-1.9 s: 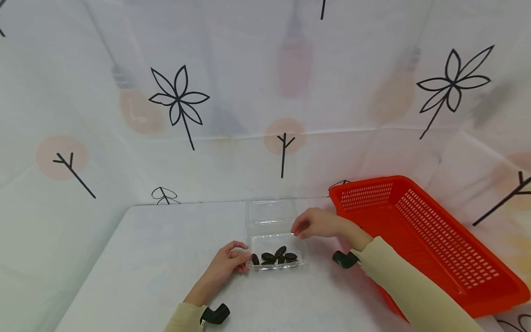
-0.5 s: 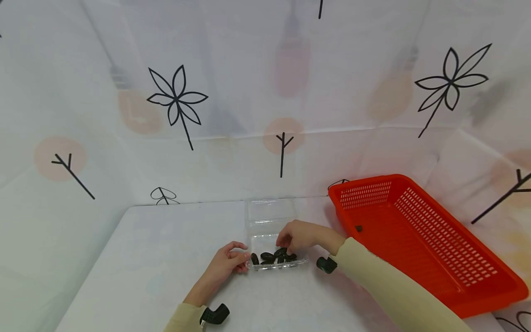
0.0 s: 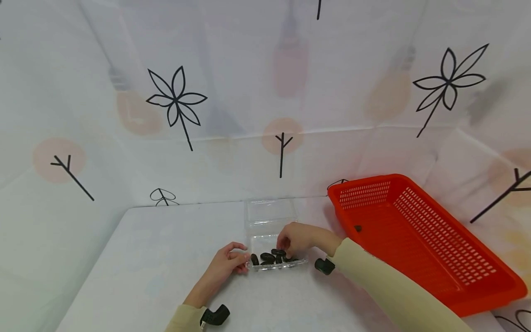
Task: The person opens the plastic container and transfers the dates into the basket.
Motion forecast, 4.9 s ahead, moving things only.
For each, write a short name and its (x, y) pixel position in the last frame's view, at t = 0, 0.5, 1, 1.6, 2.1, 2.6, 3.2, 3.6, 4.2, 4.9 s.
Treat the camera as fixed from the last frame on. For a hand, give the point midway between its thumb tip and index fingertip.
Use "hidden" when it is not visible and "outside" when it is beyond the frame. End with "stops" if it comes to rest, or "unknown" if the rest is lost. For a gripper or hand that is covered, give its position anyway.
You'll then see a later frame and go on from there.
dark brown date: (279, 253) (277, 252) (280, 253) (279, 246) (278, 242) (291, 233) (333, 220) (358, 218) (382, 224) (372, 249)
right hand: (290, 255) (286, 255) (288, 255) (287, 252) (285, 246) (298, 236) (339, 223) (364, 223) (388, 228) (391, 230)

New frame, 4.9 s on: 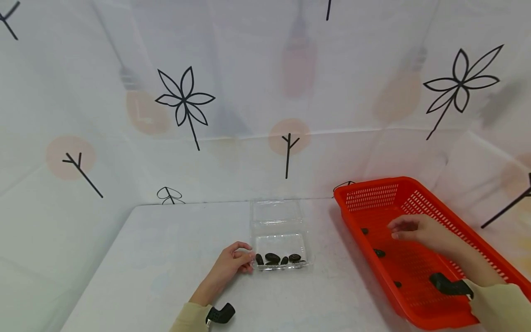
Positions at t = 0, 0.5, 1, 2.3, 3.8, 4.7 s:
right hand: (398, 233) (383, 224) (362, 222) (320, 238) (298, 257) (300, 260)

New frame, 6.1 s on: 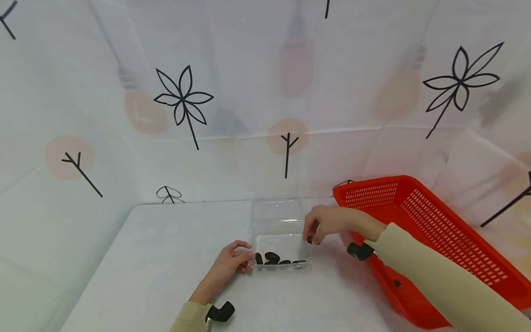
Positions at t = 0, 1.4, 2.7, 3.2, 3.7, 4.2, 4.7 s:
dark brown date: (310, 240) (383, 237) (368, 241) (368, 241) (368, 241) hidden hidden
right hand: (316, 243) (391, 234) (380, 220) (362, 222) (337, 227) (315, 238) (299, 251)

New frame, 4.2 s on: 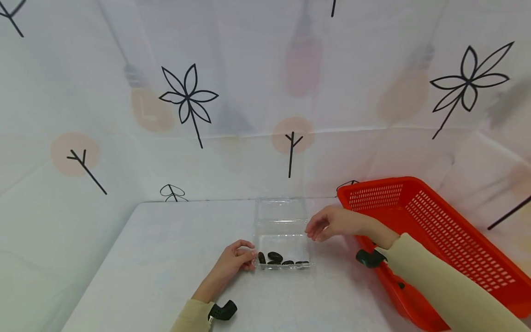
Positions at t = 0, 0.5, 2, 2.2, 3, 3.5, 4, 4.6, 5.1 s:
dark brown date: (302, 263) (302, 263) (302, 263) (302, 263) (298, 257) (294, 253) (298, 248) (312, 238) (335, 234)
right hand: (319, 238) (302, 251) (309, 264) (311, 264) (302, 257) (299, 253) (302, 247) (317, 238) (342, 234)

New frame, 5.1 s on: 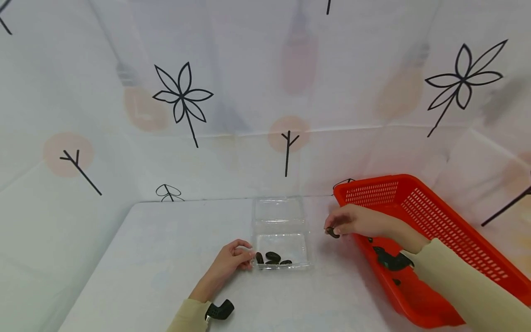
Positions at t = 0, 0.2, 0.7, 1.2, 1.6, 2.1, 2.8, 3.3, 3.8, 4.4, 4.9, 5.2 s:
dark brown date: (332, 232) (342, 230) (370, 230) (393, 245) (395, 253) (388, 271) (388, 271) (388, 271) hidden hidden hidden hidden
right hand: (339, 232) (348, 230) (377, 229) (401, 242) (402, 249) (400, 242) (362, 221) (330, 222) (304, 238) (291, 253) (292, 263) (292, 263)

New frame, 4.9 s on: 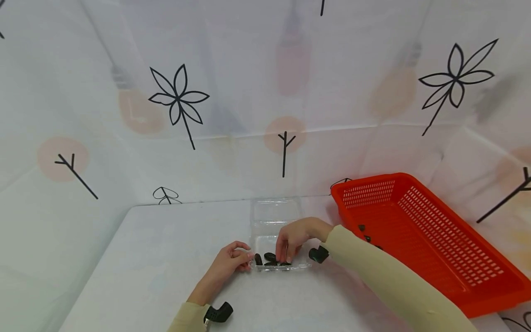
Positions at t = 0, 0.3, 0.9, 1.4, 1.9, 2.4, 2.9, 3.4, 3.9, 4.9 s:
dark brown date: (285, 264) (286, 264) (289, 264) (293, 264) (299, 266) (301, 267) (299, 265) (287, 253) (286, 242) (326, 224)
right hand: (291, 264) (291, 263) (292, 264) (293, 263) (300, 269) (301, 270) (299, 268) (290, 253) (289, 242) (331, 223)

